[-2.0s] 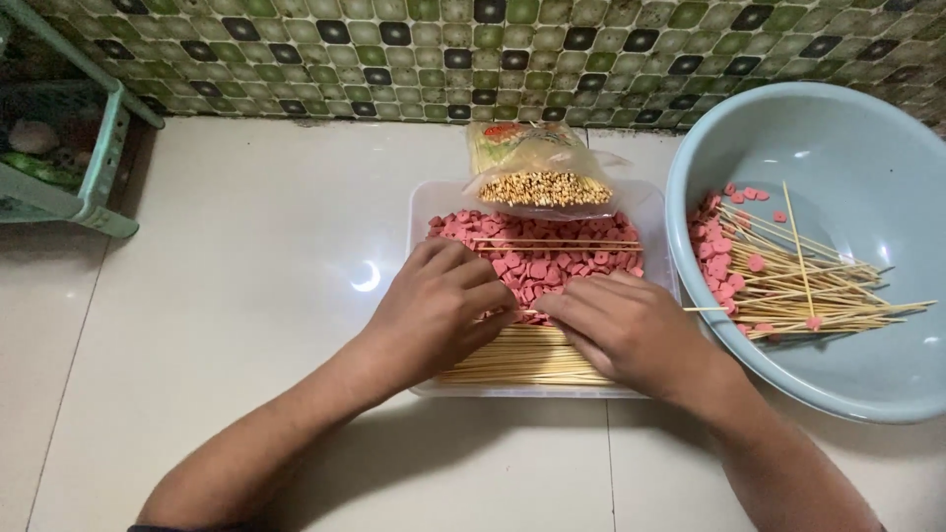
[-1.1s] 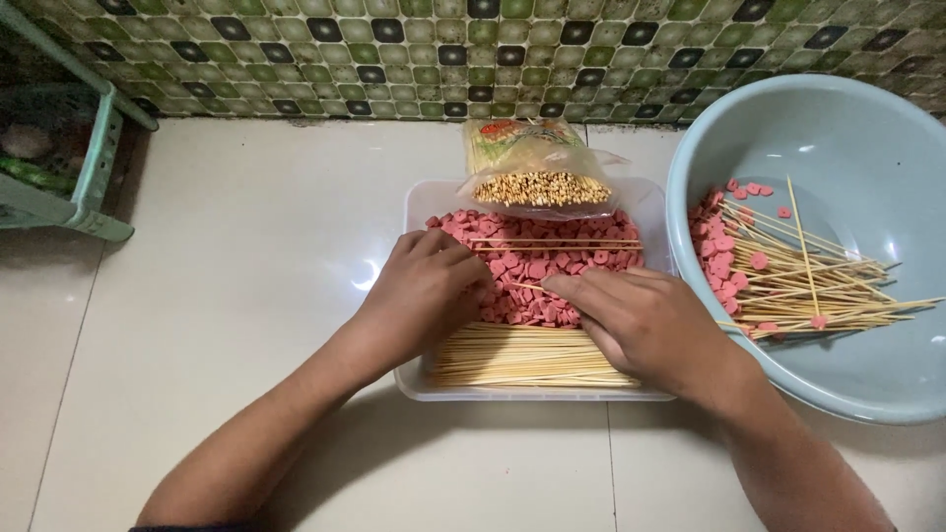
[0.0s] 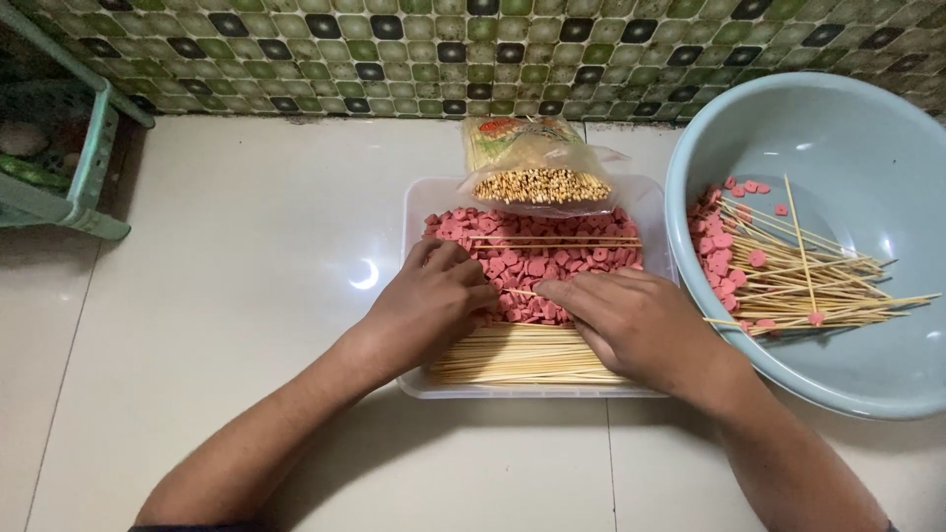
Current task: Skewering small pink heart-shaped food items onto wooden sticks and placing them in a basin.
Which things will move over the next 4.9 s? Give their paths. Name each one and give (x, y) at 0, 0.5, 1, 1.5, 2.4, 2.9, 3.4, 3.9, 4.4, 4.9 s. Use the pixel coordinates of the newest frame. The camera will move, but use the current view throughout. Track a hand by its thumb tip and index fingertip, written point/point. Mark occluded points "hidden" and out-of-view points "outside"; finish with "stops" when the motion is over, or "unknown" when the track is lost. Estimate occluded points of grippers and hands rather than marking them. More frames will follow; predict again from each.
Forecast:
wooden skewer: (621, 307) (621, 308) (619, 302) (620, 308) (618, 309) (619, 308) (613, 302) (588, 252) (566, 256) (564, 256)
pink heart-shaped piece: hidden hidden (496, 266) (506, 275) (503, 277) (512, 281) (508, 280) (484, 252) (472, 253) (473, 254)
left hand: (479, 313)/(491, 306) (481, 318)/(485, 309) (502, 281)/(495, 268) (505, 297)/(498, 280) (506, 300)/(502, 270) (505, 301)/(503, 270) (495, 288)/(497, 279) (468, 262)/(476, 251) (453, 258)/(459, 249) (450, 262)/(456, 247)
right hand: (578, 310)/(539, 289) (577, 312)/(541, 288) (587, 299)/(551, 272) (584, 302)/(551, 277) (583, 306)/(549, 281) (587, 307)/(548, 279) (585, 300)/(548, 280) (575, 283)/(543, 261) (566, 295)/(539, 265) (564, 305)/(542, 269)

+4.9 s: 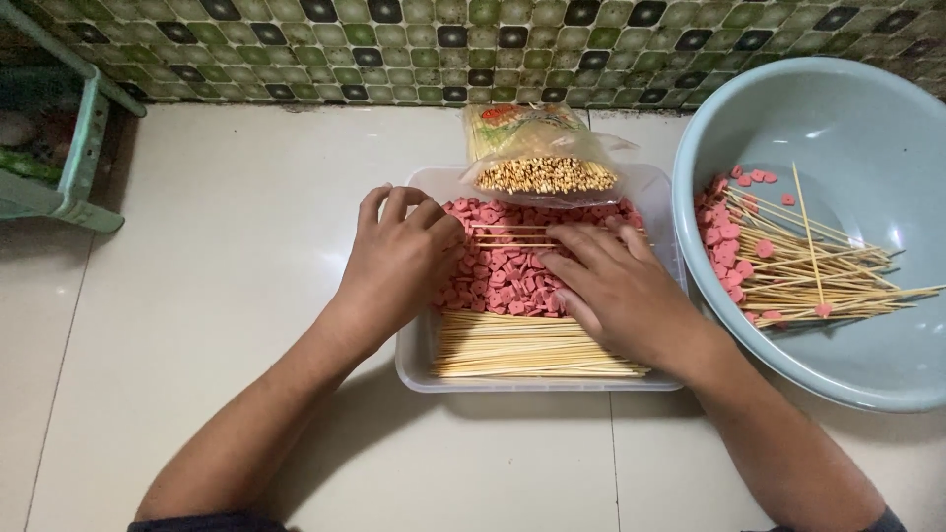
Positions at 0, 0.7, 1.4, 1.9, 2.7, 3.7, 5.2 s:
left hand: (447, 252)/(453, 236) (472, 323)/(484, 308) (469, 324)/(478, 308) (475, 315)/(479, 302) (515, 300)/(505, 284) (468, 294)/(477, 281) (487, 275)/(491, 265)
right hand: (563, 295)/(541, 259) (551, 318)/(539, 305) (546, 330)/(539, 318) (542, 329)/(537, 315) (563, 308)/(531, 279) (567, 308)/(530, 283) (582, 297)/(538, 271)

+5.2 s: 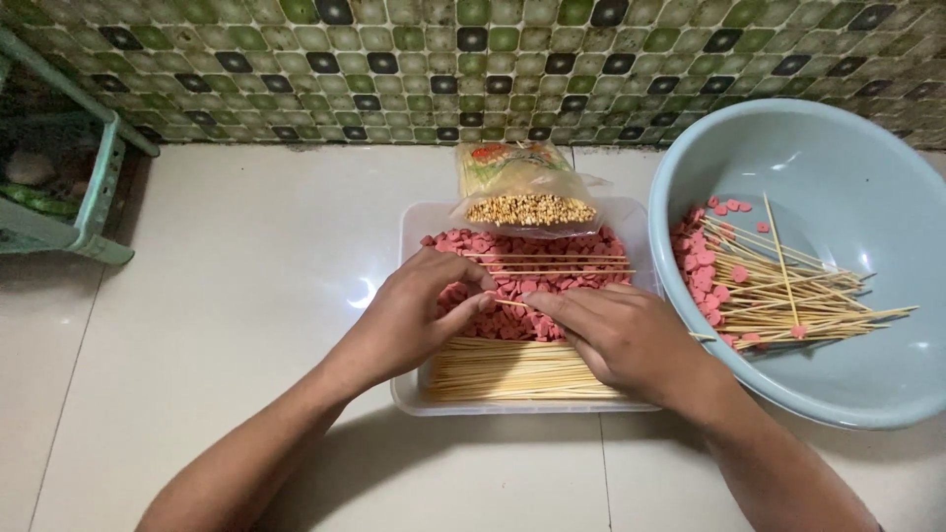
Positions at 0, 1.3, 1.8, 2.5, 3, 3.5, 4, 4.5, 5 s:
wooden skewer: (603, 319) (604, 311) (606, 312) (605, 312) (603, 313) (593, 297) (549, 275) stops
pink heart-shaped piece: (489, 294) (488, 286) (491, 282) (496, 282) (502, 285) (489, 283) (457, 275) (459, 267) (462, 268)
left hand: (480, 304)/(484, 294) (487, 303)/(489, 289) (492, 292)/(494, 276) (493, 292)/(493, 277) (491, 290)/(496, 276) (477, 287)/(479, 280) (438, 281)/(445, 270) (440, 269)/(442, 259) (439, 269)/(445, 255)
right hand: (573, 324)/(529, 300) (576, 318)/(536, 286) (566, 318)/(533, 284) (570, 315)/(532, 283) (569, 316)/(530, 284) (562, 299)/(533, 279) (547, 285)/(527, 274) (554, 277)/(527, 257) (553, 279)/(533, 262)

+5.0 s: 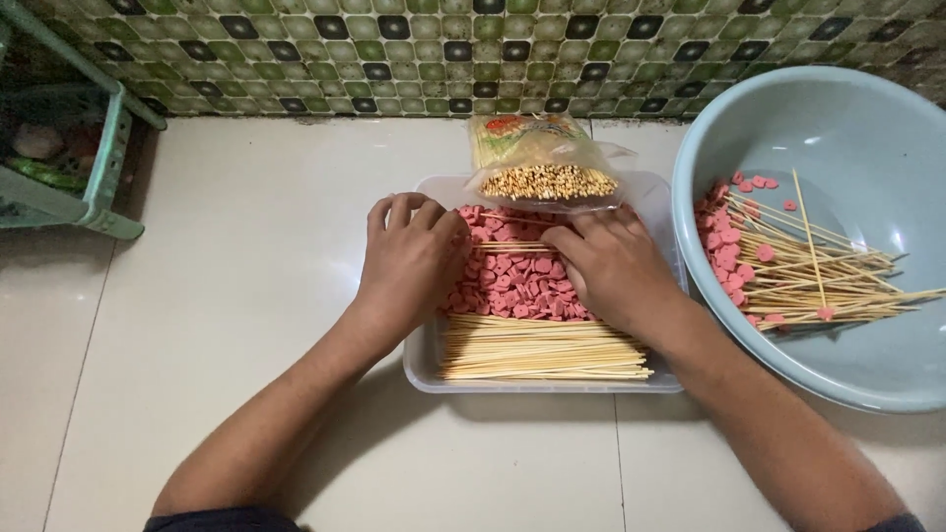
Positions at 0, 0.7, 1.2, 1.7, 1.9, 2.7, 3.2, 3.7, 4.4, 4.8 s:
wooden skewer: hidden hidden hidden hidden (567, 314) (601, 287) (598, 289) (604, 293) stops
left hand: (453, 245)/(459, 231) (484, 318)/(488, 308) (479, 315)/(483, 306) (468, 318)/(476, 297) (470, 307)/(478, 298) (465, 269)/(472, 257) (465, 271)/(474, 260) (469, 275)/(481, 256) (479, 273)/(493, 256) (491, 273)/(509, 242)
right hand: (569, 258)/(549, 239) (546, 327)/(543, 315) (544, 328)/(543, 318) (551, 322)/(555, 318) (550, 313)/(552, 306) (554, 283)/(547, 279) (552, 285)/(545, 282) stops

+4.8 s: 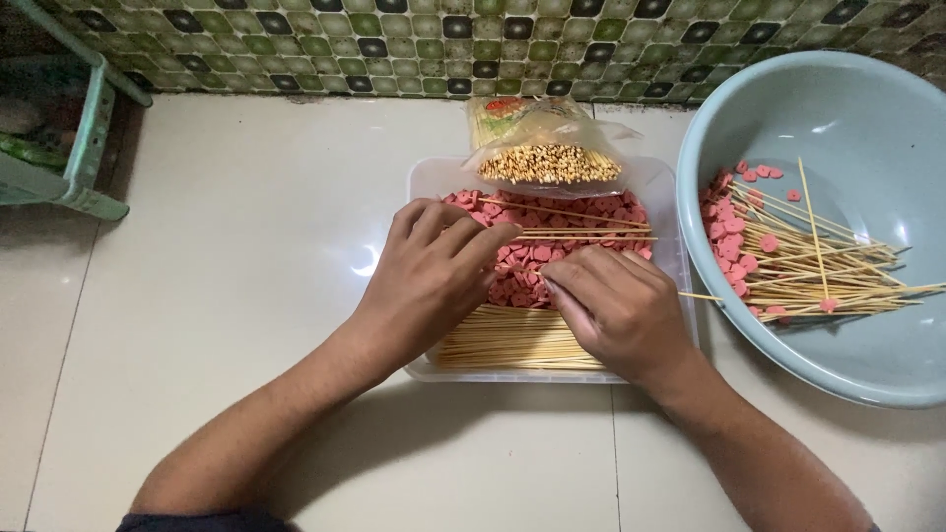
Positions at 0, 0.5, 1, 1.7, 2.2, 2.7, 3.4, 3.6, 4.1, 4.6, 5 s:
wooden skewer: (609, 282) (610, 281) (611, 281) (612, 276) (574, 233) (567, 247) (562, 250) (562, 250) hidden hidden hidden
pink heart-shaped piece: (495, 260) (497, 264) (503, 267) (505, 266) (476, 233) (477, 245) (471, 247) (471, 247) hidden hidden hidden
bunch of skewers with pink pieces: hidden hidden hidden hidden hidden hidden hidden hidden (555, 236) (568, 240) (592, 239)
left hand: (491, 260)/(511, 228) (482, 274)/(515, 216) (493, 279)/(518, 221) (485, 271)/(488, 257) (456, 249)/(462, 238) (457, 254)/(461, 241) (445, 250)/(453, 231) (452, 234)/(465, 205) (493, 255)/(497, 212) (497, 259)/(506, 209) (518, 256)/(516, 237)
right hand: (554, 278)/(547, 276) (560, 277)/(553, 276) (562, 275)/(553, 274) (559, 273)/(554, 266) (562, 250)/(552, 236) (557, 255)/(551, 242) (553, 253)/(546, 220) (553, 258)/(540, 210) (563, 249)/(548, 210) (560, 249)/(555, 232) (574, 246)/(568, 234)

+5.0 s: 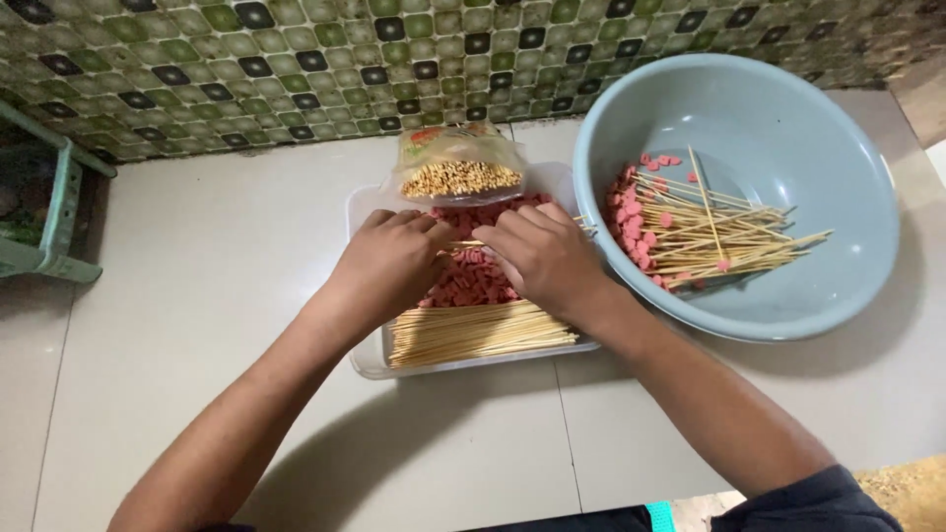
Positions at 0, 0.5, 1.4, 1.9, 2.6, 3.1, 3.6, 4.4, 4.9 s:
bunch of skewers with pink pieces: (506, 239) (637, 233) (803, 208) (769, 206) (744, 198) (741, 216) stops
left hand: (445, 264)/(442, 247) (578, 256)/(573, 239) (716, 236)/(725, 219) (702, 229)/(721, 212) (679, 233)/(688, 218) (687, 249)/(688, 221) (684, 258)/(686, 225) (661, 280)/(679, 223) (517, 316)/(525, 260)
right hand: (485, 246)/(479, 237) (638, 236)/(633, 226) (796, 220)/(784, 214) (787, 225)/(768, 219) (746, 252)/(731, 221) (726, 243)/(729, 217) (718, 245)/(723, 218) (717, 261)/(728, 232) (577, 287)/(573, 259)

